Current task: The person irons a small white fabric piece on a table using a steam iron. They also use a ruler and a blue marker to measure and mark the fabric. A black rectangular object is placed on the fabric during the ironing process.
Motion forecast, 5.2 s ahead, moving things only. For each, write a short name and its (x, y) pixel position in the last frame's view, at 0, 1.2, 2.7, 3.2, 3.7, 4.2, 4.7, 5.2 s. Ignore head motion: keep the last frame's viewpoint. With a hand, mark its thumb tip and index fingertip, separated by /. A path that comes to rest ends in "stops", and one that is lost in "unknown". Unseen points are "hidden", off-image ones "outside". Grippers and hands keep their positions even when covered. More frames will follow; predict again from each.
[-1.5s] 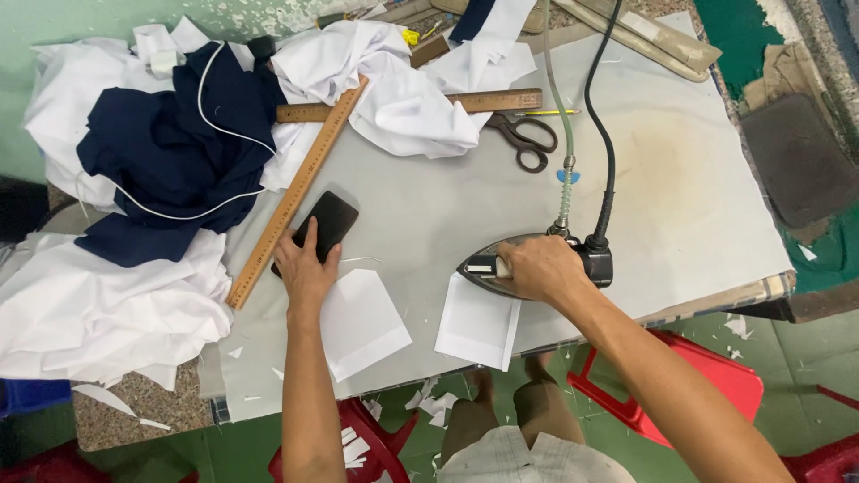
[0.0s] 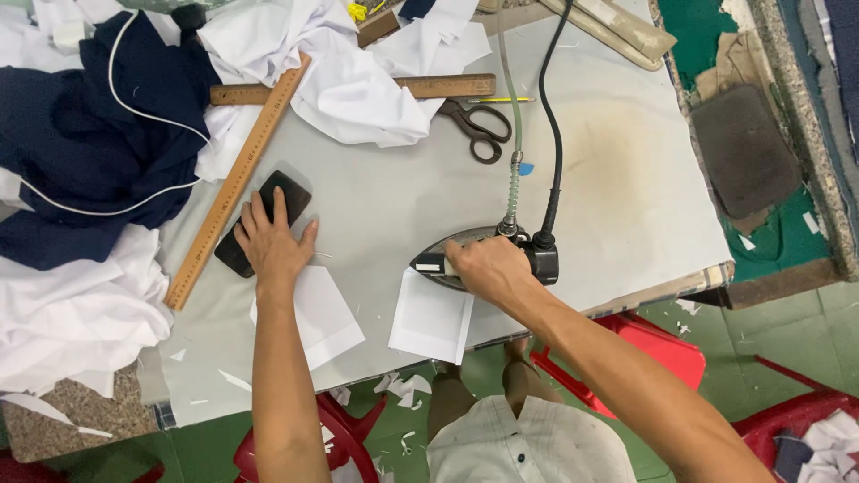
steam iron: (485, 260) (484, 260) (473, 245) (488, 255) (600, 257) (612, 270) (576, 303) (581, 301)
black rectangular block: (263, 224) (266, 223) (329, 234) (361, 246) (414, 255) (427, 267) stops
left hand: (315, 224)/(274, 192) (305, 216)/(274, 185) (327, 256)/(359, 211) (356, 269)/(393, 224) (404, 277)/(447, 240) (423, 291)/(459, 253) (422, 297)/(455, 256) (421, 300)/(448, 253)
right hand: (468, 260)/(463, 251) (473, 257)/(464, 248) (436, 274)/(455, 248) (445, 281)/(465, 257) (554, 265)/(576, 238) (579, 232)/(614, 240) (549, 254)/(578, 268) (544, 256)/(570, 263)

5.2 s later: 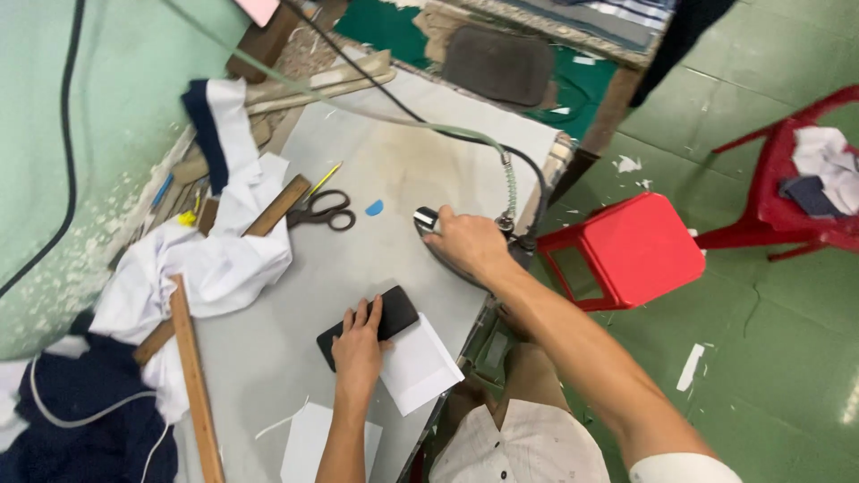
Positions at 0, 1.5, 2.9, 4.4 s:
steam iron: (470, 244) (471, 197) (428, 163) (458, 159)
black rectangular block: (368, 327) (360, 300) (274, 295) (274, 295)
white fabric pocket piece: (417, 364) (417, 364) (258, 428) (225, 441)
white fabric pocket piece: (322, 447) (322, 447) (322, 447) (397, 333)
left hand: (389, 348)/(374, 297) (365, 324)/(369, 276) (229, 456)/(221, 466) (383, 387)/(383, 387)
right hand: (426, 237)/(451, 224) (447, 218)/(466, 196) (377, 340)/(362, 329) (472, 161)/(454, 120)

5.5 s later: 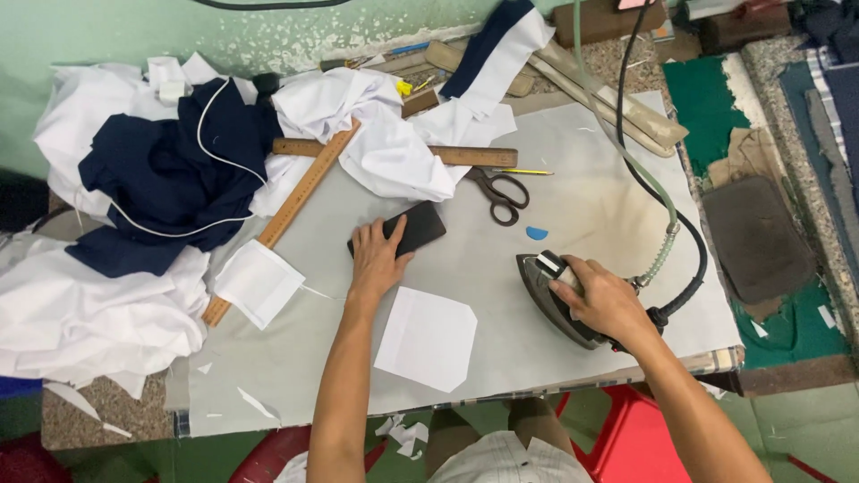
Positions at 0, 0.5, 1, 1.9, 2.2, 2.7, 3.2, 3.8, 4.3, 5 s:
steam iron: (580, 301) (532, 313) (395, 327) (375, 329) (374, 302) (383, 285) (384, 288) (389, 290) (459, 299) (529, 313)
black rectangular block: (397, 233) (306, 330) (279, 322) (285, 367) (345, 384) (351, 376) (351, 377) (355, 375) (368, 321) (367, 297)
left hand: (410, 256)/(402, 219) (330, 375)/(316, 349) unknown
right hand: (554, 285)/(567, 259) (503, 296)/(530, 275) (368, 303)/(398, 298) (327, 343)/(353, 325) (327, 323)/(347, 301) (331, 296)/(356, 280) (328, 297)/(354, 277) (341, 296)/(357, 279) (417, 293)/(437, 279) (483, 303)/(512, 296)

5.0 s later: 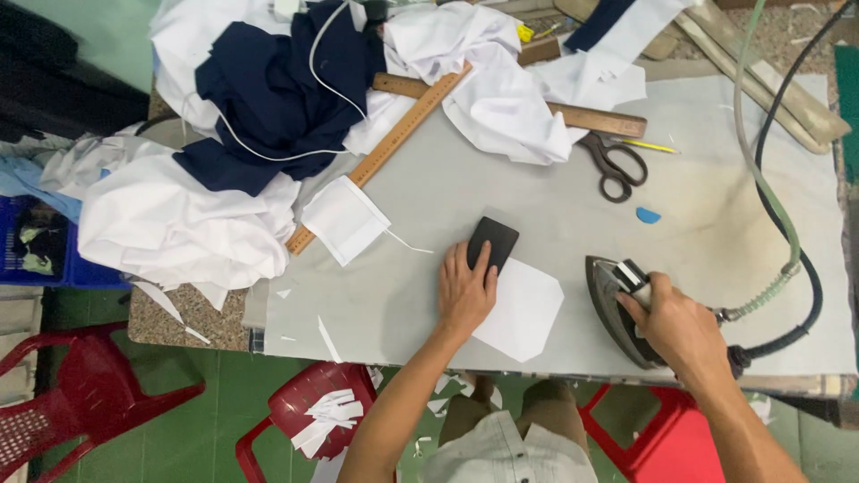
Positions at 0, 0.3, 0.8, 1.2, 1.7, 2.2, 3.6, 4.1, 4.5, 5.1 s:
steam iron: (651, 317) (646, 298) (651, 286) (651, 286) (651, 286) (651, 286) (622, 312) (620, 317) (622, 344) (602, 341)
black rectangular block: (481, 263) (477, 260) (470, 262) (363, 274) stops
white fabric pocket piece: (517, 310) (517, 310) (517, 310) (484, 310) (481, 326) (483, 328) (469, 324) stops
left hand: (494, 271)/(485, 245) (489, 269)/(483, 245) (486, 278)/(473, 244) (394, 286)/(372, 259) (475, 294)/(474, 269) (467, 292)/(475, 279) (510, 349)/(502, 309) stops
right hand: (620, 298)/(651, 297) (615, 278)/(649, 273) (572, 309)/(581, 287) (457, 391)/(455, 344) (657, 340)/(682, 295) (521, 308)/(520, 287) (621, 339)/(631, 293) (590, 308)/(603, 274) (584, 343)/(598, 309) (568, 343)/(573, 307)

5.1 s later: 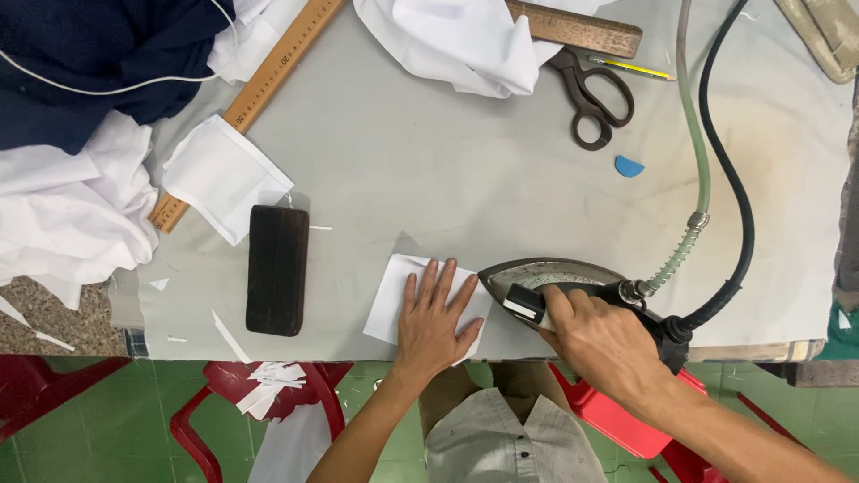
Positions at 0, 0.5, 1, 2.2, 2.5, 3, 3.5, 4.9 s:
steam iron: (580, 309) (576, 307) (564, 300) (525, 275) (524, 272) (500, 253) (481, 246) (454, 229)
black rectangular block: (278, 270) (278, 270) (278, 270) (278, 270) (278, 270) (278, 270) (260, 268) (288, 306)
white fabric pocket piece: (427, 309) (429, 310) (435, 311) (438, 311) (437, 311) (427, 289) stops
left hand: (480, 321)/(471, 277) (461, 318)/(449, 274) (449, 313)/(433, 269) (440, 307)/(417, 265) (439, 305)/(412, 265) (398, 278)/(356, 247) (320, 248)/(268, 229) (330, 278)/(283, 270)
right hand: (548, 331)/(556, 289) (540, 334)/(544, 287) (529, 325)/(530, 281) (487, 303)/(487, 262) (484, 301)/(480, 257) (436, 280)/(463, 245) (423, 271)/(445, 233) (395, 251)/(425, 227)

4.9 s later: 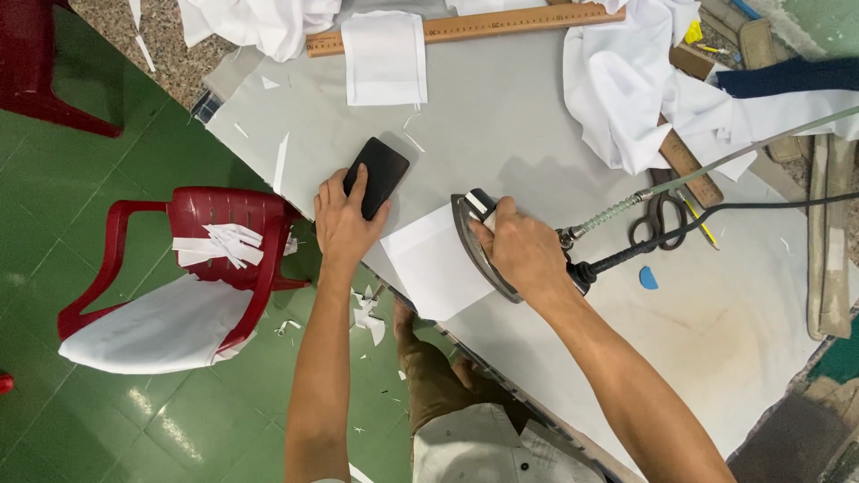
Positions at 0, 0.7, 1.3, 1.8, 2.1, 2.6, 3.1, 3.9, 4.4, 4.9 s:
steam iron: (513, 247) (515, 247) (521, 257) (531, 262) (534, 258) (568, 336) (629, 404) (625, 381) (627, 366) (625, 367)
black rectangular block: (362, 190) (361, 184) (369, 177) (394, 154) (407, 162) (483, 215) (514, 253) (511, 250) (509, 253) (499, 96)
left hand: (385, 204)/(362, 167) (384, 199)/(359, 162) (394, 197)/(374, 153) (409, 191)/(407, 139) (413, 195)/(427, 150) (450, 221)/(510, 222) (472, 249)/(534, 259) (468, 248)/(532, 258) (468, 247)/(530, 258) (480, 189)/(498, 172)
right hand: (472, 222)/(505, 225) (475, 227)/(504, 224) (480, 236)/(509, 233) (482, 245)/(517, 235) (488, 243)/(518, 238) (533, 326)/(555, 320) (603, 381)/(634, 393) (603, 350)/(635, 358) (604, 333)/(637, 338) (602, 333)/(633, 340)

